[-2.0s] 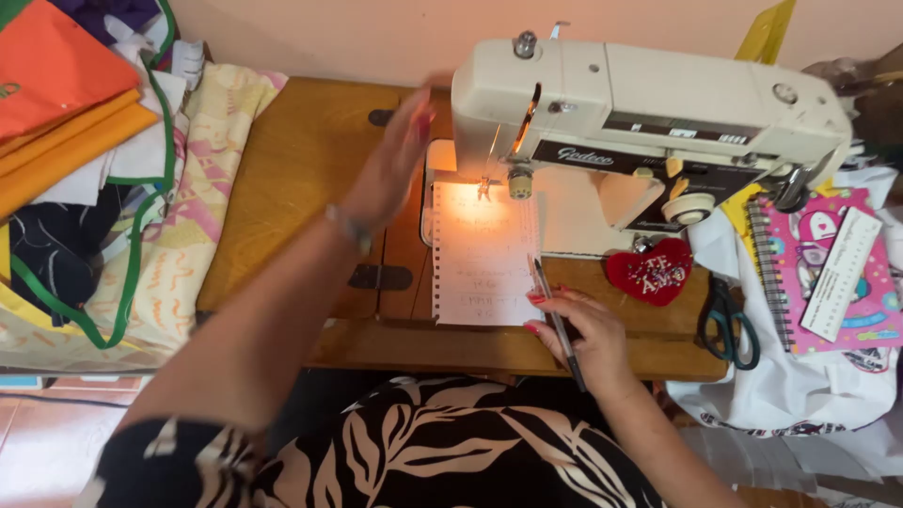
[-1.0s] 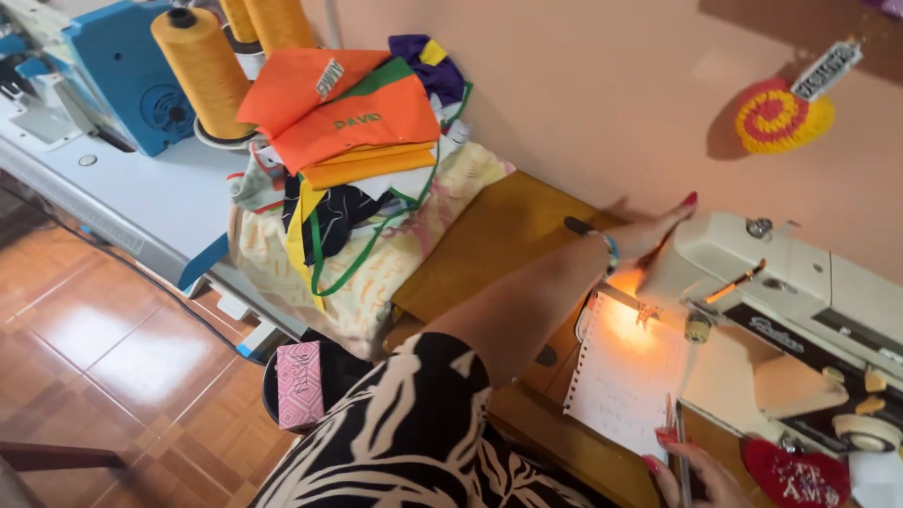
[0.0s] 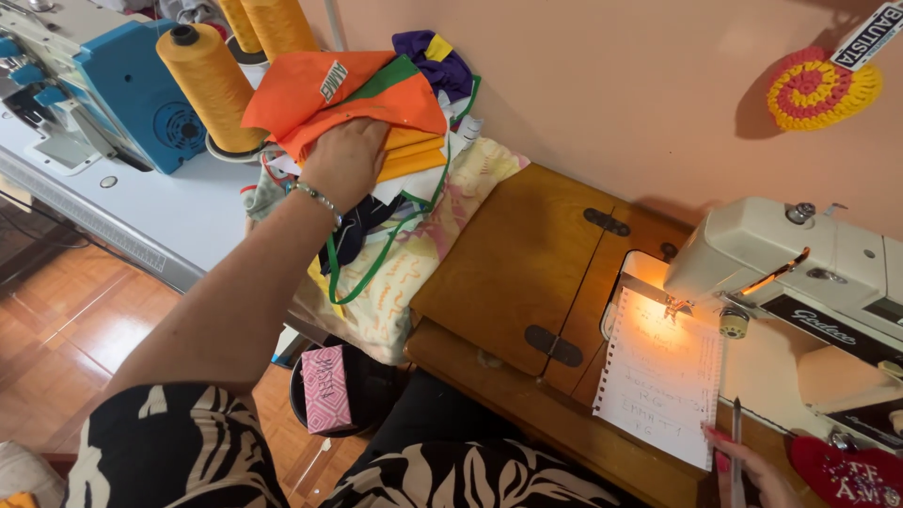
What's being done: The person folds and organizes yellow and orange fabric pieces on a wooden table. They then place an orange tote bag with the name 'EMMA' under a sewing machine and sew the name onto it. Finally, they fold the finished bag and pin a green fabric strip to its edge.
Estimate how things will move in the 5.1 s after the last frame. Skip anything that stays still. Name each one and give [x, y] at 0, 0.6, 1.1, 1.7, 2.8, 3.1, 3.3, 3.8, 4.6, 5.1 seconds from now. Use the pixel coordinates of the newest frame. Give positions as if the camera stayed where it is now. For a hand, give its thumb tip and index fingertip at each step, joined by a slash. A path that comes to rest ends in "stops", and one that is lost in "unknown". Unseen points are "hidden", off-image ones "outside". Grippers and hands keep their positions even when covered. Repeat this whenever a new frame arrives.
black ballpoint pen: [736, 456] [727, 382] [720, 379] stops
folded yellow garment with curved seam: [402, 140] [386, 86] [519, 292] [536, 312] [520, 297] [520, 297] [520, 297] [520, 297] [520, 297] [504, 262]
stack of folded yellow garments: [406, 161] [406, 161] [406, 161] [406, 161] [406, 161] [400, 155] [404, 153] [403, 132] [378, 96] [451, 98]
orange and green EMMA fabric piece: [313, 87] [269, 76] [354, 121] [354, 121] [354, 121] [333, 97] [333, 102] [333, 99] [356, 120] [376, 138]
orange and green DAVID fabric piece: [381, 107] [381, 55] [389, 143] [389, 143] [404, 116] [401, 103] [403, 105] [400, 100] [388, 121] [377, 138]
left hand: [384, 149]/[385, 127] [347, 85]/[361, 59] [506, 328]/[528, 295] [523, 336]/[521, 322] [365, 157]/[377, 137] [368, 146]/[373, 140] [388, 163]/[376, 140] [384, 147]/[363, 138] [386, 61]/[368, 66] [503, 96]/[512, 65]
right hand: [705, 503]/[706, 431] [726, 407]/[722, 378] [619, 402]/[614, 379] [544, 359]/[551, 334] [536, 375]/[524, 338] [528, 369]/[518, 332] [527, 369]/[518, 332] [527, 370]/[519, 333] [528, 361]/[517, 327] [508, 295]/[484, 265]

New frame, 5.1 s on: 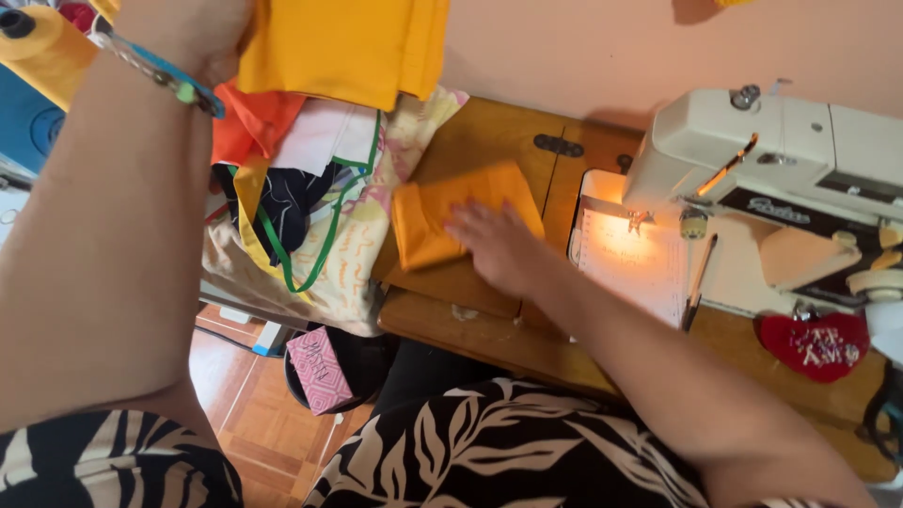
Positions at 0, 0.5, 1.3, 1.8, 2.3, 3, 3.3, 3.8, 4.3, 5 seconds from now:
folded yellow garment with curved seam: [463, 214] [455, 147] stops
stack of folded yellow garments: [343, 45] [481, 249] [478, 246] [473, 239] [482, 240] [474, 243] [475, 244] [471, 248] [477, 253] [469, 235]
left hand: [408, 29]/outside [495, 310]/[524, 271] [483, 264]/[472, 245] [479, 256]/[475, 258] [488, 270]/[495, 253] [467, 261]/[480, 245] [470, 233]/[480, 216] [472, 283]/[490, 264] [475, 287]/[492, 256] [451, 240]/[438, 231]
right hand: [475, 248]/[443, 222] [566, 335]/[555, 335] [513, 277]/[508, 273] [519, 284]/[513, 276] [526, 304]/[502, 281] [507, 295]/[506, 276] [504, 285]/[503, 279] [536, 281]/[512, 254] [535, 288]/[504, 254] [502, 292]/[501, 269]

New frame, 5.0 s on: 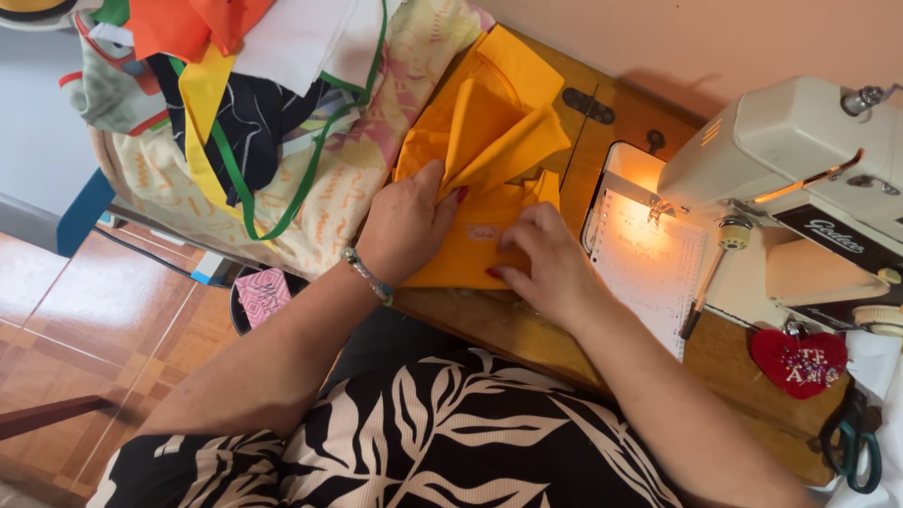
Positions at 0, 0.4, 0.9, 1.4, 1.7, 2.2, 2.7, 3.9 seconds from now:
folded yellow garment with curved seam: [508, 73] [508, 73] [508, 73] [524, 91] [554, 96] [555, 259] [519, 329] [433, 317]
stack of folded yellow garments: [477, 198] [480, 200] [482, 219] [478, 190] stops
orange and green EMMA fabric piece: [195, 23] [195, 23] [195, 23] [195, 23] [195, 23] [195, 23] outside [576, 204]
left hand: [455, 200]/[440, 187] [459, 205]/[446, 186] [494, 267]/[508, 236] [520, 115]/[458, 73] [529, 111]/[513, 74] [554, 154]/[525, 120] outside [437, 214]/[436, 183]
right hand: [502, 267]/[505, 242] [503, 272]/[506, 245] [503, 320]/[520, 323] [473, 286]/[459, 233] [473, 289]/[463, 241] [567, 211]/[568, 174] [534, 276]/[530, 239] [548, 340]/[529, 292]

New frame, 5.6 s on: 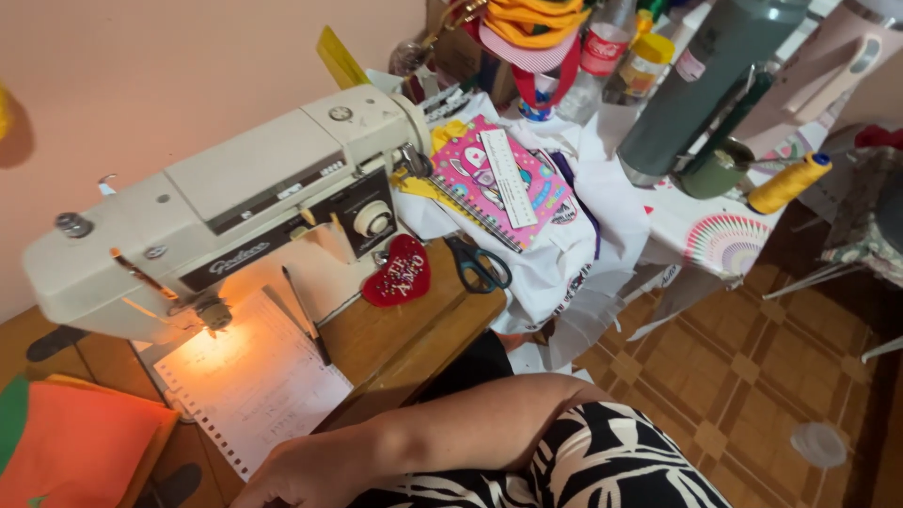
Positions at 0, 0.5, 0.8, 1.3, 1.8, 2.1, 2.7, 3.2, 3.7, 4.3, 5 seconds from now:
orange and green EMMA fabric piece: [71, 449] [71, 449] [71, 449] [71, 449] [71, 449] [71, 449] [71, 449] [71, 449] [71, 449] [71, 449] outside
right hand: outside outside outside [288, 419]/[278, 415] [288, 367]/[276, 355] [283, 365]/[270, 350] [295, 356]/[286, 328] [290, 369]/[277, 343] [296, 367]/[282, 341] [295, 366]/[283, 341] [302, 368]/[291, 344]

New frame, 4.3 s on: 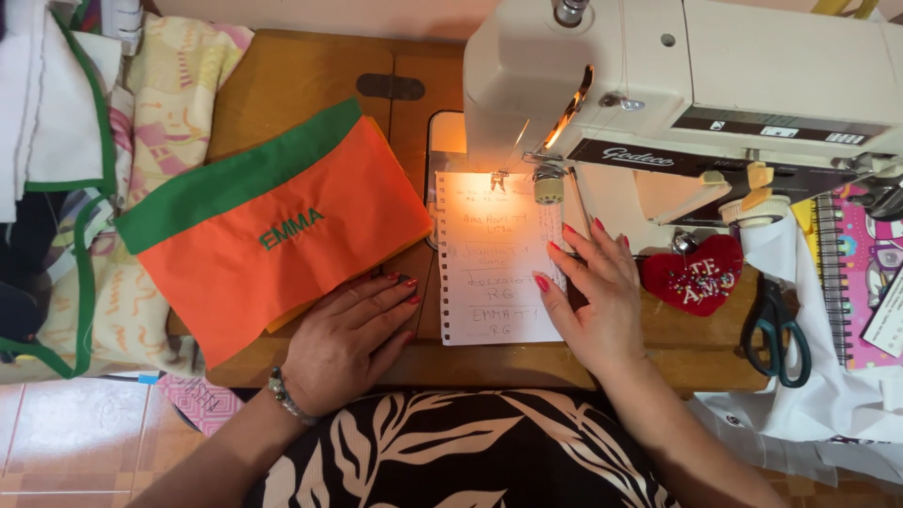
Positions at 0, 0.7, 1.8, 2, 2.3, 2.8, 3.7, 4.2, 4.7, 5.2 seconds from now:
orange and green EMMA fabric piece: [284, 230] [294, 231] [381, 361] [378, 366] [378, 308] [274, 215] [254, 215] [191, 152] [276, 202] [276, 202]
orange and green DAVID fabric piece: hidden hidden [245, 256] [245, 256] [245, 256] [245, 256] [245, 256] [215, 130] [398, 224] [398, 224]
left hand: [411, 327]/[418, 305] [206, 221]/[166, 175] [352, 443]/[356, 428] [348, 439]/[346, 420] [262, 312]/[261, 313] [125, 196]/[111, 188] [316, 257]/[315, 221] [232, 211]/[228, 174] [352, 252]/[343, 211] [351, 250]/[342, 209]

